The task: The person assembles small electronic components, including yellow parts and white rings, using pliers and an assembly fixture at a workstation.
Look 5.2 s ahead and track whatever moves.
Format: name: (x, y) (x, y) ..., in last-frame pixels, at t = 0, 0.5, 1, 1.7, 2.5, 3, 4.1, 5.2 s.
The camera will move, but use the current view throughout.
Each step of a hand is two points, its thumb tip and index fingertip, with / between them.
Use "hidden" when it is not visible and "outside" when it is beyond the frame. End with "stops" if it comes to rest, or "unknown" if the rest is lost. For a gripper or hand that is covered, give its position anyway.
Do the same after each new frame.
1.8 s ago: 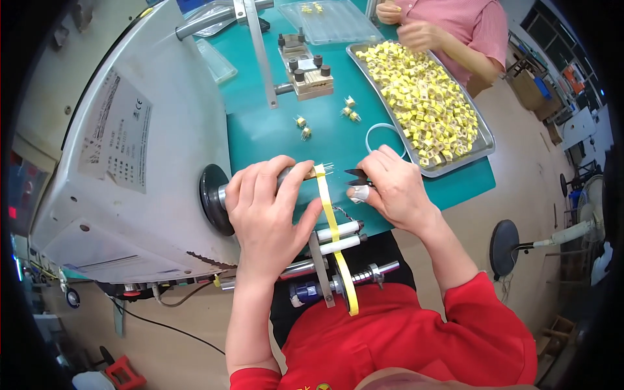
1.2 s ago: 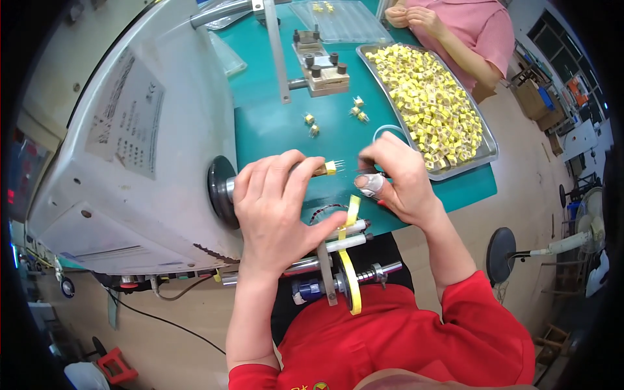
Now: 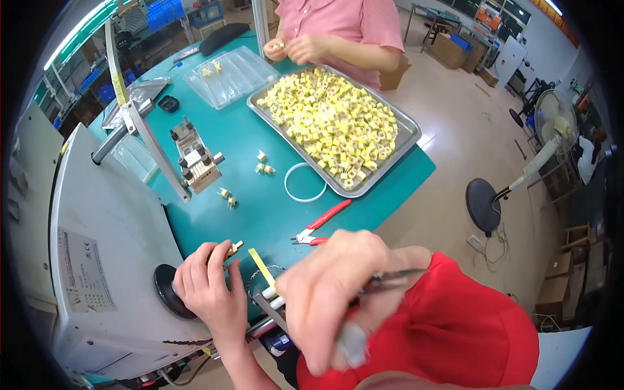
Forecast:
black thread snips: (382, 280) (388, 336) (316, 259) (283, 220) (279, 226) (297, 251) (280, 251) (281, 254)
yellow tape roll and strip: (265, 272) (265, 272) (265, 272) (265, 272) (265, 272) (265, 272) (283, 309) (294, 310)
yellow pinned bobbin: (268, 170) (268, 170) (268, 170) (254, 235) (245, 245) stops
metal spindle with brass tip: (228, 253) (233, 251) (240, 244) (217, 257) (235, 254) (236, 250) (229, 256) hidden
left hand: (229, 262)/(224, 244) (233, 260)/(226, 243) (239, 259)/(231, 241) (237, 261)/(225, 248) (237, 259)/(224, 237) (237, 258)/(226, 242) (239, 264)/(240, 245) (231, 260)/(236, 248)
right hand: (340, 371)/(314, 358) outside (282, 156)/(277, 146) (269, 240)/(253, 230) (260, 246)/(248, 238) (285, 268)/(276, 262) (260, 259)/(252, 259) (256, 259)/(254, 267)

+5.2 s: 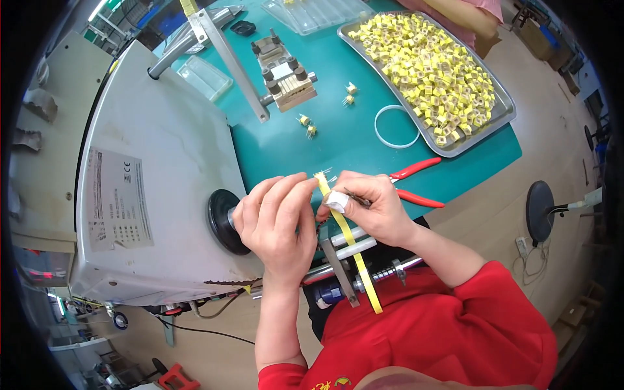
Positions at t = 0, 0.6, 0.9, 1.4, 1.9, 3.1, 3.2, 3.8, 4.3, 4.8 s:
black thread snips: (359, 200) (385, 171) (351, 164) (355, 192) (367, 185) (435, 100) (462, 72) (319, 106) (342, 91) (366, 133)
yellow pinned bobbin: (321, 177) (322, 178) (320, 179) (317, 179) (324, 173) (407, 102) hidden hidden hidden hidden
yellow pinned bobbin: (349, 99) (349, 99) (349, 99) (349, 99) (349, 99) (349, 99) (349, 99) hidden hidden (330, 150)
metal spindle with brass tip: hidden (304, 185) (303, 186) (284, 196) (304, 184) stops
left hand: (300, 196)/(310, 184) (322, 192)/(310, 179) (322, 198)/(311, 179) (282, 183)/(281, 162) (310, 191)/(300, 180) (292, 191)/(294, 176) (299, 188)/(302, 174) stops
right hand: (330, 200)/(324, 208) (352, 179)/(342, 157) (323, 178)/(306, 136) (323, 209)/(318, 209) (343, 192)/(335, 183) (401, 108)/(392, 98) (444, 81)/(432, 65) (334, 120)/(325, 107) (359, 100)/(349, 91) (334, 165)/(316, 135)

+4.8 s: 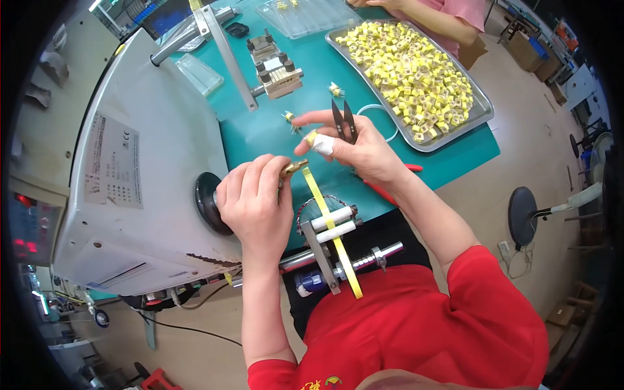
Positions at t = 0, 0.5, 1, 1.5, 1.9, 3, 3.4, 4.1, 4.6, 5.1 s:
black thread snips: (345, 124) (333, 139) (320, 159) (368, 128) (359, 152) (343, 183) (338, 191) (343, 185) (343, 184) (324, 171)
yellow pinned bobbin: (312, 138) (310, 154) (320, 151) (331, 148) (324, 159) (295, 167) (301, 165) (303, 164) (306, 164) (300, 164)
left hand: (282, 174)/(283, 163) (281, 174)/(283, 162) (282, 173)/(282, 161) (286, 173)/(285, 161) (287, 176)/(285, 160) (274, 183)/(273, 157) (287, 179)/(284, 163) (289, 186)/(292, 171) (281, 183)/(295, 163) (301, 186)/(294, 164)
right hand: (315, 152)/(299, 126) (313, 161)/(315, 142) (301, 168)/(308, 150) (326, 157)/(326, 139) (325, 170)/(313, 151) (326, 161)/(318, 146) (328, 202)/(318, 199) (311, 188)/(306, 193) (316, 187)/(312, 186) (306, 175)/(290, 140)

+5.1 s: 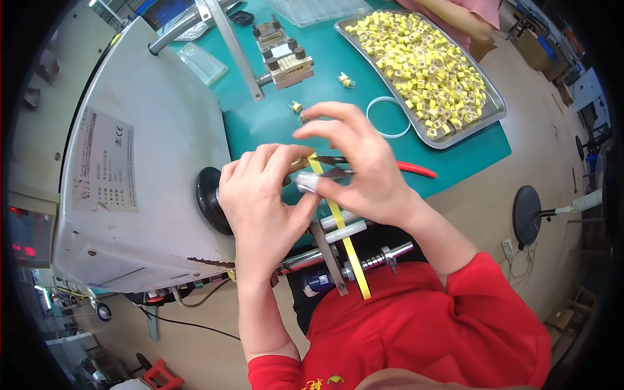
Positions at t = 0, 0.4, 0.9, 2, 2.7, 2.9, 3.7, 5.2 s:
black thread snips: (337, 167) (361, 175) (354, 187) (339, 143) (356, 174) (354, 174) (345, 145) (377, 75)
yellow tape roll and strip: (353, 256) (353, 258) (353, 255) (357, 254) (355, 257) (355, 258) (358, 269) (358, 269)
left hand: (312, 182)/(305, 158) (297, 172)/(305, 152) (293, 181)/(295, 166) (321, 180)/(307, 159) (296, 179)/(293, 159) (296, 167)/(291, 147) (313, 188)/(302, 153) (321, 153)/(301, 146)
right hand: (317, 170)/(303, 133) (334, 181)/(332, 175) (318, 187)/(311, 189) (312, 159)/(303, 99) (322, 192)/(319, 192) (331, 189)/(324, 187) (344, 157)/(343, 140) (360, 90)/(350, 82)

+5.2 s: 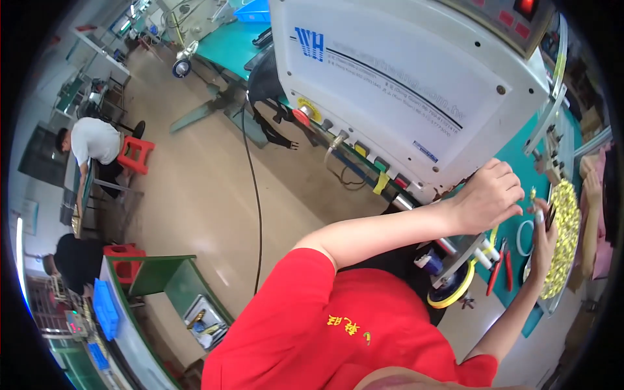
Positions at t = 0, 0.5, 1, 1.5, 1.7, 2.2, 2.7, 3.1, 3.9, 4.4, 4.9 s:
black thread snips: (550, 217) (578, 259) hidden hidden hidden (558, 260) (553, 261) (556, 270) (551, 264) (543, 273) (535, 250)
yellow pinned bobbin: hidden (567, 235) hidden hidden hidden (541, 236) (536, 248) (540, 255) (538, 246) (539, 241) (530, 231)
left hand: (516, 213)/(518, 199) (567, 230)/(567, 221) (565, 220)/(563, 215) (560, 231)/(558, 218) (548, 249)/(552, 225) (539, 236)/(554, 199) (531, 246)/(555, 211) (538, 253)/(561, 197) (532, 244)/(553, 214) (536, 241)/(554, 208) (525, 230)/(549, 188)
right hand: (539, 212)/(538, 200) (572, 240)/(572, 233) (563, 238)/(568, 229) (562, 250)/(565, 243) (554, 253)/(556, 255) (547, 246)/(548, 237) (542, 258)/(548, 236) (543, 272)/(551, 246) (540, 256)/(554, 227) (530, 258)/(544, 244) (530, 249)/(535, 241)

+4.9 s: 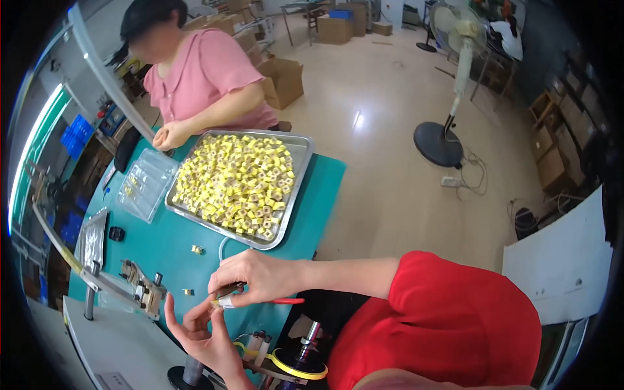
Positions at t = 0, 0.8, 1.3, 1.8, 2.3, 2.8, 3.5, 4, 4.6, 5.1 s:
black thread snips: (228, 290) (242, 304) (250, 330) (234, 285) (242, 267) (239, 269) (247, 267) (253, 273) (236, 285) (227, 290)
yellow pinned bobbin: (215, 303) (211, 301) (209, 316) (225, 319) (234, 303) (241, 309) (231, 306) (232, 304) (221, 319) (223, 313)
left hand: (218, 309)/(169, 293) (210, 310)/(192, 293) (206, 320)/(195, 304) (229, 317)/(199, 290) (232, 307)/(196, 280) (243, 310)/(190, 284) (237, 308)/(192, 286) (233, 302)/(187, 277) (223, 315)/(175, 289) (217, 316)/(177, 291)
right hand: (229, 304)/(220, 295) (227, 300)/(214, 293) (226, 310)/(218, 307) (241, 312)/(230, 308) (237, 300)/(232, 294) (244, 300)/(235, 283) (235, 303)/(233, 273) (240, 306)/(243, 282) (229, 328)/(230, 300) (230, 318)/(223, 300)

